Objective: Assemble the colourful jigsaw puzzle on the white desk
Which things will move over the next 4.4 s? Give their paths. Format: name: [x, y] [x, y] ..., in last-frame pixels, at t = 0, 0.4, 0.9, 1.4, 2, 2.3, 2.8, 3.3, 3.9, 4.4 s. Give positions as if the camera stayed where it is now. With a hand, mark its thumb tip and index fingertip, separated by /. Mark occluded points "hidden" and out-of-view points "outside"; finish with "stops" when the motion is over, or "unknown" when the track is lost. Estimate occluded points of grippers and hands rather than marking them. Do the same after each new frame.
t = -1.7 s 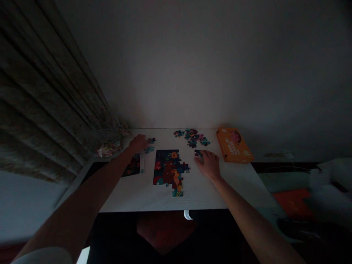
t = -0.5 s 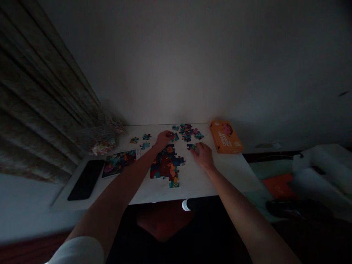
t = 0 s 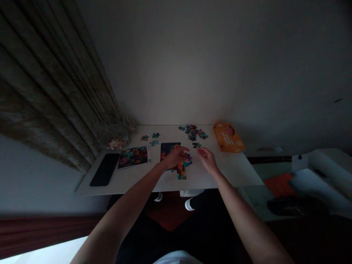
teal and magenta edge puzzle piece: [197, 150] [191, 169] [190, 173] stops
dark green patterned puzzle piece: [196, 145] [196, 145] [196, 145] [196, 145] [196, 145] [197, 145] [199, 145] [204, 149] stops
left hand: [188, 160]/[190, 152] [186, 166]/[189, 160] [182, 179]/[183, 169] [182, 180]/[187, 176] [181, 180]/[187, 178] [181, 179]/[186, 176] [181, 179]/[183, 169] [181, 177]/[183, 169] [193, 136]/[192, 130] [194, 131]/[193, 128]
right hand: [197, 151]/[196, 151] [191, 167]/[192, 166] [189, 171]/[191, 172] [190, 172]/[192, 174] [191, 169]/[193, 172] [198, 150]/[198, 147] [198, 150]/[195, 142] [201, 150]/[204, 147] [200, 151]/[202, 148] [202, 151]/[201, 146]

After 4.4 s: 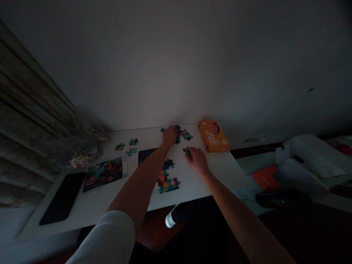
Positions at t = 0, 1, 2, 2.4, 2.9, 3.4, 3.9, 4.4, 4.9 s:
dark green patterned puzzle piece: [187, 152] [186, 152] [186, 152] [186, 152] [186, 152] [185, 152] [184, 151] [184, 150] [181, 145]
navy and orange puzzle piece: [177, 132] [179, 154] [166, 155] [164, 156] stops
left hand: [177, 133]/[176, 129] [178, 158]/[179, 150] [172, 181]/[171, 169] [172, 180]/[170, 170] [172, 180]/[170, 170] [171, 180]/[170, 170] [161, 168]/[161, 159] [157, 178]/[159, 167] [157, 177]/[159, 167]
right hand: [186, 154]/[185, 149] [185, 156]/[183, 156] [170, 154]/[171, 151] [168, 156]/[167, 153] [173, 154]/[172, 152] [186, 155]/[187, 151] [186, 154]/[186, 151] [187, 153]/[186, 149] [183, 148]/[183, 144]

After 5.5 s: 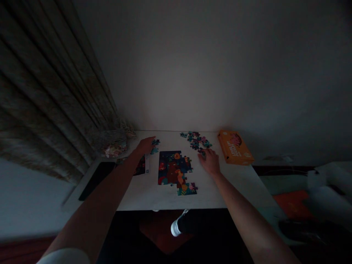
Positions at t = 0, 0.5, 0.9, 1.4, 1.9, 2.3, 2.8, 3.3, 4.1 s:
blue and teal puzzle piece: [156, 142] [155, 141] [160, 144] [170, 181] [173, 185] stops
left hand: [154, 146]/[156, 139] [157, 141]/[155, 141] [161, 142]/[159, 144] [165, 181]/[171, 174] [166, 183]/[174, 180] [168, 182]/[173, 179] [172, 188]/[177, 183] [173, 192]/[179, 186] [172, 191]/[176, 179]
right hand: [200, 154]/[201, 152] [200, 154]/[202, 151] [200, 154]/[202, 151] [190, 166]/[188, 162] [179, 173]/[176, 164] [178, 174]/[176, 164] [178, 174]/[176, 164] [178, 174]/[176, 164] [184, 166]/[182, 161]

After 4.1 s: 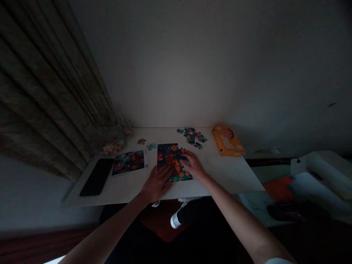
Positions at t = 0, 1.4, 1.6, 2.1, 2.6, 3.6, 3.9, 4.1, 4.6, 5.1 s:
dark green patterned puzzle piece: [198, 146] [197, 154] [198, 154] [200, 154] [201, 152] [202, 149] stops
teal leaf-patterned corner puzzle piece: [180, 131] [180, 131] [180, 131] [180, 131] [180, 130] [179, 156] [179, 164] [175, 171] [163, 177] [164, 176]
left hand: [171, 183]/[174, 172] [170, 182]/[173, 171] [172, 181]/[174, 171] [175, 163]/[176, 155] [173, 163]/[175, 158] [175, 166]/[177, 155] [177, 169]/[180, 162] [175, 173]/[179, 167] [161, 181]/[165, 176] [160, 183]/[165, 179]
right hand: [181, 159]/[180, 155] [196, 159]/[197, 152] [199, 158]/[199, 151] [202, 156]/[201, 152] [181, 137]/[180, 131] [180, 159]/[180, 157] [180, 165]/[182, 161] [177, 171]/[177, 165] [179, 170]/[179, 163] [179, 170]/[179, 163]

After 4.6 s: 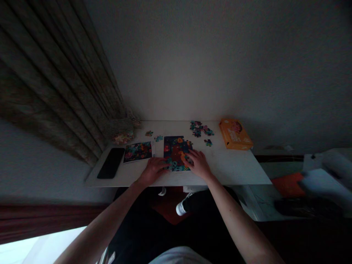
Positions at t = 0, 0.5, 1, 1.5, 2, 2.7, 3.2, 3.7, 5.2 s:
dark teal puzzle piece: hidden hidden hidden hidden hidden [194, 128] [180, 125] [179, 124] [176, 127]
left hand: [167, 170]/[170, 166] [166, 172]/[171, 168] [168, 173]/[172, 169] [178, 157]/[181, 150] [176, 162]/[178, 154] [197, 134]/[201, 129] [183, 131]/[184, 126] [194, 134]/[194, 130] [176, 124]/[173, 120]
right hand: [184, 160]/[184, 155] [184, 160]/[184, 154] [184, 161]/[184, 155] [183, 158]/[181, 156] [204, 133]/[208, 130] [208, 135]/[208, 129] [209, 134]/[207, 131] [204, 135]/[203, 132] [206, 131]/[207, 132]

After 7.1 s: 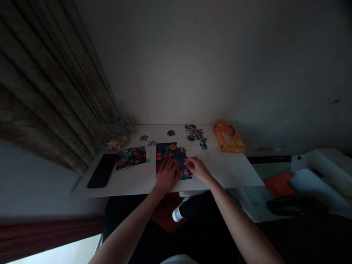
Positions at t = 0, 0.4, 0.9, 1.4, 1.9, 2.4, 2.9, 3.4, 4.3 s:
purple, teal and white puzzle piece: [186, 164] [187, 164] [195, 162] [195, 171] stops
left hand: [179, 172]/[181, 163] [179, 171]/[180, 164] [182, 175]/[182, 167] [184, 179]/[186, 175] [183, 179]/[186, 175] [184, 179]/[186, 175] [177, 169]/[175, 161] stops
right hand: [186, 164]/[184, 163] [185, 169]/[185, 159] [195, 163]/[194, 160] [195, 172]/[195, 169] [193, 172]/[195, 171] [193, 170]/[196, 167] [190, 135]/[191, 133] [192, 130]/[192, 129] [199, 135]/[196, 134]

